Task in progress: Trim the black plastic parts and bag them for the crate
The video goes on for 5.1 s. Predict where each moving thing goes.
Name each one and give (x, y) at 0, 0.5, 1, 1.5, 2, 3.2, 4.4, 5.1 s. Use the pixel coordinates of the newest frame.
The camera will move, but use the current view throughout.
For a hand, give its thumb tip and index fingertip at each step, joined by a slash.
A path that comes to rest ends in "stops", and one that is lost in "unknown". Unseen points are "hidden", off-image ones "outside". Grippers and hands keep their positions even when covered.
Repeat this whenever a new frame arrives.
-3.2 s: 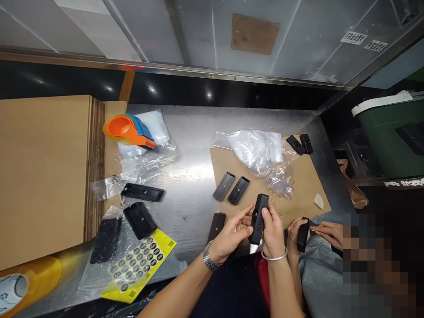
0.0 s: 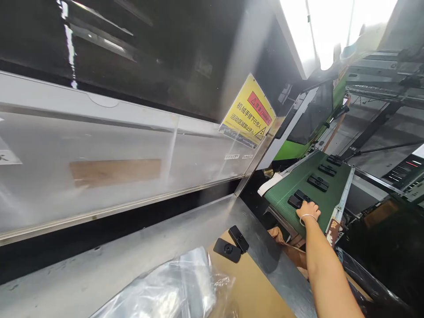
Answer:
pair of black plastic parts: (299, 200) (300, 200) (263, 248) (254, 272) (260, 280) stops
right hand: (299, 208)/(303, 203) (299, 196)/(303, 197) (254, 255)/(264, 256) (249, 285)/(263, 268) unknown

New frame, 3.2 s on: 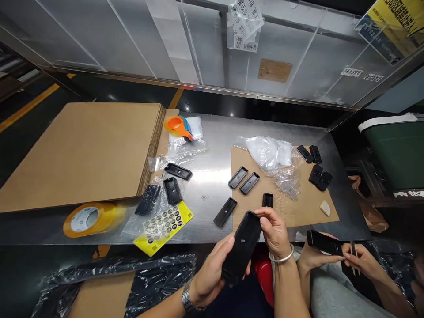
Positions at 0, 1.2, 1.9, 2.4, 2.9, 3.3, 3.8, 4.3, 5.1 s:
black plastic shell: (242, 246) (239, 232) (236, 224) (235, 218) (240, 214) stops
left hand: (236, 235)/(251, 238) (234, 223)/(252, 239) (232, 221)/(247, 230) (231, 219)/(248, 229) (240, 227)/(245, 214) (242, 236)/(247, 218) (241, 235)/(249, 219) (242, 228)/(249, 218) (227, 217)/(225, 207)
right hand: (260, 220)/(255, 214) (257, 205)/(258, 201) (255, 202)/(256, 198) (254, 199)/(253, 196) (256, 197)/(255, 191) (259, 196)/(256, 192) (257, 195)/(256, 193) (255, 196)/(256, 194) (244, 201)/(250, 199)

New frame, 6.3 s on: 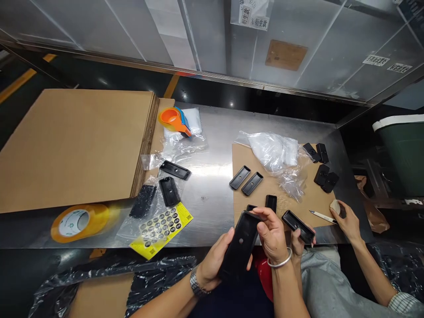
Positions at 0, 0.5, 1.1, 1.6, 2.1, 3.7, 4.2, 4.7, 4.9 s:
black plastic shell: (240, 246) (239, 245) (252, 227) (253, 226) (248, 227) hidden (245, 216) stops
small clear plastic bag: hidden hidden hidden hidden hidden (291, 180) (286, 171) (261, 190) (260, 196)
left hand: (235, 226)/(251, 250) (236, 224)/(250, 244) (244, 241)/(250, 223) (247, 240)/(254, 225) (245, 230)/(254, 230) unknown
right hand: (339, 212)/(356, 208) (254, 213)/(255, 210) (260, 203)/(259, 198) (258, 204)/(260, 198) unknown

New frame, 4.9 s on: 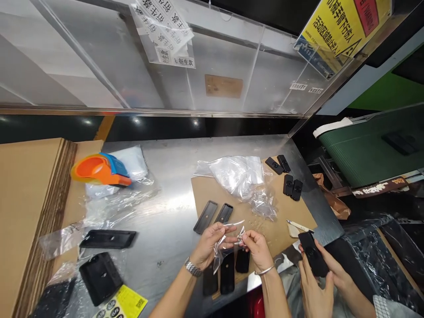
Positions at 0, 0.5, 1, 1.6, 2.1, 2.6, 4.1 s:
black plastic shell: (313, 254) (313, 254) (313, 254) (280, 251) (270, 258) (261, 263) (251, 266)
small clear plastic bag: (229, 241) (240, 255) (238, 255) (229, 259) (232, 268) (249, 290) (235, 296)
left hand: (227, 227)/(226, 229) (232, 255)/(227, 266) (227, 264)/(232, 255) (218, 256)/(216, 253) (232, 264)/(236, 253) (260, 256)/(262, 264) (248, 250)/(245, 267)
right hand: (243, 234)/(242, 241) (234, 263)/(238, 266) (239, 270)/(236, 273) (309, 275)/(311, 267) (276, 260)/(275, 264) unknown

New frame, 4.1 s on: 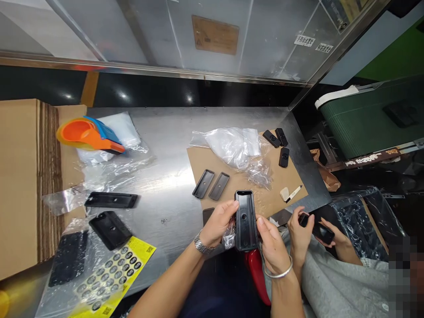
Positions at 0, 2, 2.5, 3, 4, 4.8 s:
black plastic shell: (245, 220) (261, 197) stops
small clear plastic bag: (229, 235) (235, 205) (226, 199) (217, 192) (242, 193) (239, 190)
left hand: (241, 201)/(238, 216) (227, 209)/(230, 199) unknown
right hand: (258, 218)/(245, 214) (234, 211)/(236, 205) unknown

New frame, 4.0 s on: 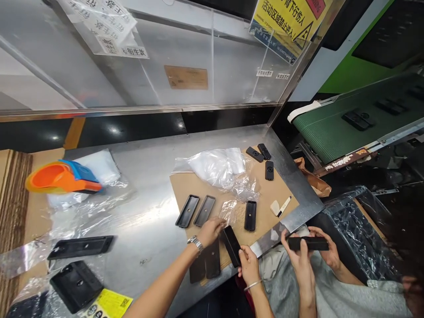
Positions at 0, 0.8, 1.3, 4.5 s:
black plastic shell: hidden (232, 234) hidden (274, 212)
left hand: (224, 224)/(227, 223) (226, 224)/(228, 217) (229, 221)/(232, 217) (268, 203)/(284, 212)

